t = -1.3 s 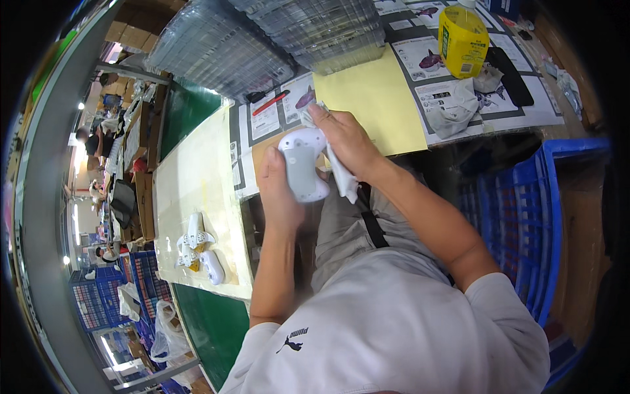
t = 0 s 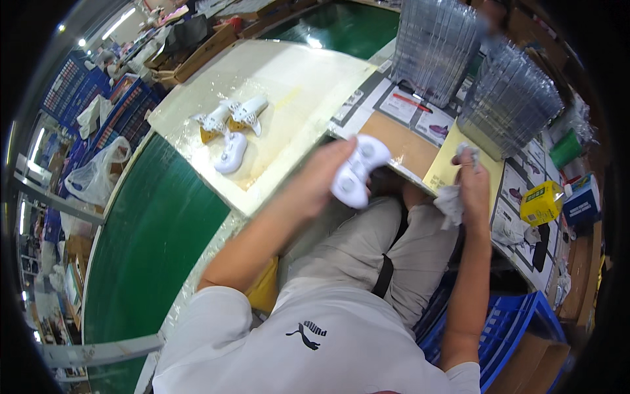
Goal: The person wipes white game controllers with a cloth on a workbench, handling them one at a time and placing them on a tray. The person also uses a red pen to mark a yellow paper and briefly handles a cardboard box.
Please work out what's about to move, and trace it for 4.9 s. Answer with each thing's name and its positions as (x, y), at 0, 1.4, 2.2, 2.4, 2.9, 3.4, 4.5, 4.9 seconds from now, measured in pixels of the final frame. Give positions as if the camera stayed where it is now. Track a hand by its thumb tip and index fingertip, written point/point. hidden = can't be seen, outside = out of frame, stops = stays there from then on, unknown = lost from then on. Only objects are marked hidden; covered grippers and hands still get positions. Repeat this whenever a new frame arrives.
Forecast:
white game controller: (358, 170) (305, 84) stops
white game controller: (231, 153) (234, 150) (380, 133) (382, 131) (369, 125) (365, 151) (383, 152) (379, 145)
white wiping cloth: (454, 192) (461, 151) (397, 158) (401, 164) (417, 116) (376, 123) (392, 157) (453, 159)
left hand: (351, 140)/(366, 153) (243, 164)/(225, 157) (378, 134)/(372, 115) (353, 116)/(372, 116) (338, 105)/(378, 112) (349, 120)/(379, 125) (370, 129)/(383, 138) (361, 126)/(390, 134)
right hand: (465, 148)/(452, 163) (471, 131)/(468, 127) (406, 124)/(395, 124) (413, 125)/(401, 128) (410, 119)/(410, 109) (370, 129)/(372, 123) (393, 126)/(390, 136) (468, 134)/(453, 139)

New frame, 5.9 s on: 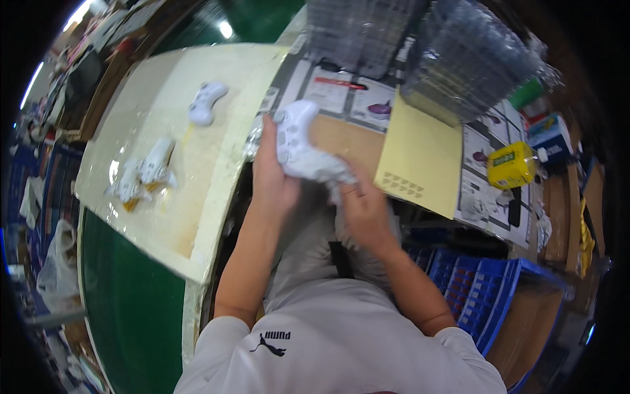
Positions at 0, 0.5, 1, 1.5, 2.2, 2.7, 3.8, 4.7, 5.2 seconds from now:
white game controller: (296, 136) (308, 140) (323, 155) (325, 149) (341, 156) (339, 171) (325, 146) (191, 107) (192, 103)
white wiping cloth: (325, 169) (366, 184) (334, 217) (363, 160) (403, 165) (355, 137) (369, 176) (370, 214) (391, 200)
left hand: (259, 122)/(291, 117) (271, 121)/(302, 116) (295, 136)/(316, 136) (284, 145)/(330, 147) (298, 152)/(338, 143) (322, 166)/(339, 146) (279, 132)/(322, 119) (187, 94)/(182, 96) (101, 157)/(101, 164)
right hand: (342, 181)/(337, 156) (383, 165)/(371, 169) (351, 156)/(333, 166) (356, 156)/(358, 136) (438, 138)/(399, 125) (355, 134)/(348, 132) (385, 154)/(369, 155) (376, 186)/(366, 197) (397, 163)/(387, 174)

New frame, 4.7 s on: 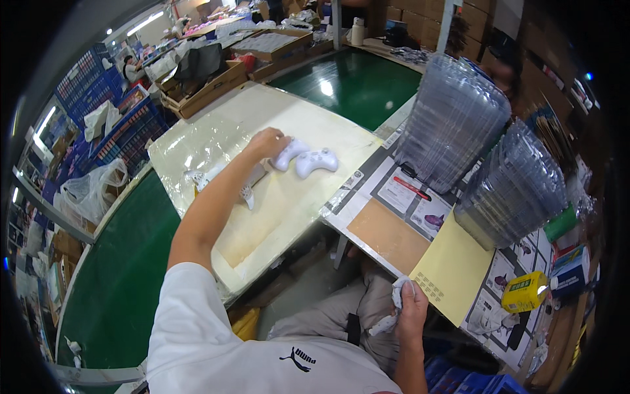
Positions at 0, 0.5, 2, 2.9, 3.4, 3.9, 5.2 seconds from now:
white wiping cloth: (394, 303) (417, 297) (482, 264) (406, 264) (530, 291) hidden hidden
white and gold toy shark: (202, 179) (202, 179) (216, 183) (187, 173) (213, 175) stops
white and gold toy shark: hidden (93, 279) (93, 279) (93, 279) (93, 279) (93, 279) (100, 295)
left hand: (289, 140)/(282, 138) (195, 144)/(191, 150) (221, 181)/(211, 168) (190, 179)/(185, 157) (200, 138)/(200, 136) (154, 216)/(154, 219) (101, 305)/(101, 312)
right hand: (408, 283)/(396, 288) (431, 269)/(420, 275) (501, 238)/(494, 232) (420, 230)/(408, 236) (564, 265)/(565, 252) (486, 276)/(493, 269) (450, 254)/(450, 254)

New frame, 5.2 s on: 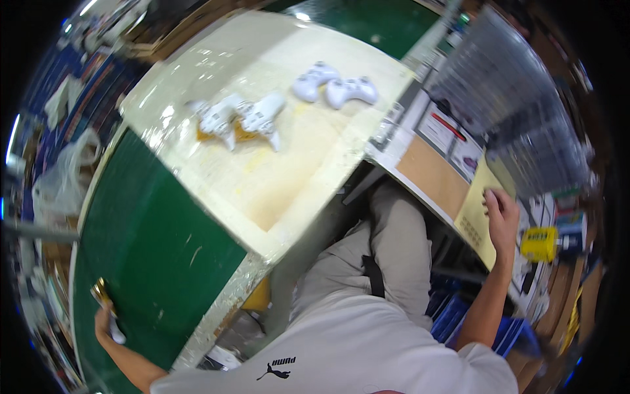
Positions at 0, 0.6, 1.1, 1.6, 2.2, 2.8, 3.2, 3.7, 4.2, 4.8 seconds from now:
white game controller: (116, 331) hidden hidden (192, 232) (574, 255) (518, 206) (502, 197) (493, 210) (471, 198) (483, 193)
grey wiping cloth: (508, 259) (508, 259) (508, 259) (510, 249) (514, 233) (452, 182) (464, 197) (463, 165) (437, 212) (465, 189)
white and gold toy shark: (102, 295) (161, 200) (249, 169) (240, 159) stops
left hand: (106, 303)/(108, 310) (143, 216)/(142, 217) (205, 190)/(190, 172) (186, 242)/(165, 219) (291, 211)/(281, 174) (444, 203)/(426, 153) (426, 181)/(428, 167) (421, 171)/(440, 179) (436, 201)/(432, 167) (440, 192)/(421, 148)
right hand: (490, 194)/(487, 193) (526, 226)/(522, 226) (517, 279)/(521, 274) (515, 256)/(519, 255) (518, 222)/(530, 212) (465, 175)/(452, 171) (486, 175)/(473, 172) (480, 165)/(468, 164) (466, 165)/(453, 161) (483, 178)/(471, 174)

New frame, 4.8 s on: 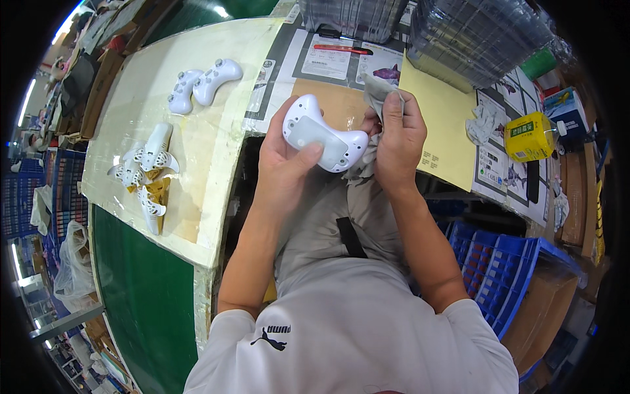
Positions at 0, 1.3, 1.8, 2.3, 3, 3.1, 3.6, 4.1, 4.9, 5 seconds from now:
white game controller: (323, 136) (314, 124) (315, 124) (310, 124) (313, 134) (314, 135) (343, 180) (341, 159) (340, 167) (341, 166)
grey wiping cloth: (376, 118) (359, 152) (383, 133) (347, 139) (379, 129) (400, 129) (326, 94) (385, 124) (364, 142) (368, 132)
left hand: (321, 143)/(298, 99) (312, 136)/(283, 92) (302, 128)/(283, 93) (306, 131)/(281, 97) (285, 138)/(299, 104) (267, 127)/(300, 101) (305, 128)/(336, 115) (302, 127)/(349, 123) (310, 129)/(347, 127) (309, 130)/(346, 127)
right hand: (392, 94)/(376, 95) (342, 144)/(353, 142) (394, 100)/(383, 106) (346, 132)/(353, 130) (393, 78)/(380, 84) (426, 84)/(407, 86) (336, 89)/(339, 88) (386, 123)/(380, 123) (355, 140)/(363, 134) (353, 141)/(362, 136)

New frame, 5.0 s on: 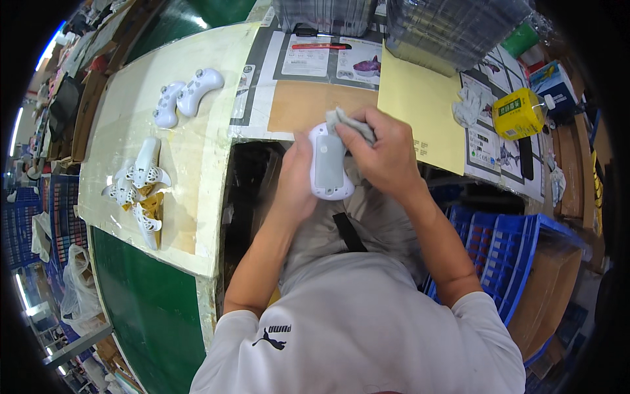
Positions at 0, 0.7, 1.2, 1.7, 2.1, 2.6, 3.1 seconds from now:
white game controller: (330, 163) (346, 147) (331, 159) (376, 150) (359, 144) (313, 109) (306, 151)
white wiping cloth: (469, 107) (469, 107) (469, 105) (379, 118) (363, 114) (344, 123) (466, 100)
grey wiping cloth: (352, 126) (526, 129) (485, 140) stops
left hand: (293, 130)/(331, 123) (303, 118)/(344, 125) (293, 130)/(331, 134) (358, 119)/(369, 110) (350, 112)/(368, 110) (300, 99)/(316, 91) (285, 125)/(319, 123)
right hand: (338, 136)/(347, 130) (532, 105)/(531, 101) (464, 112)/(469, 110) (392, 118)/(393, 106) (377, 107)/(373, 104) (347, 131)/(342, 112) (461, 98)/(462, 91)

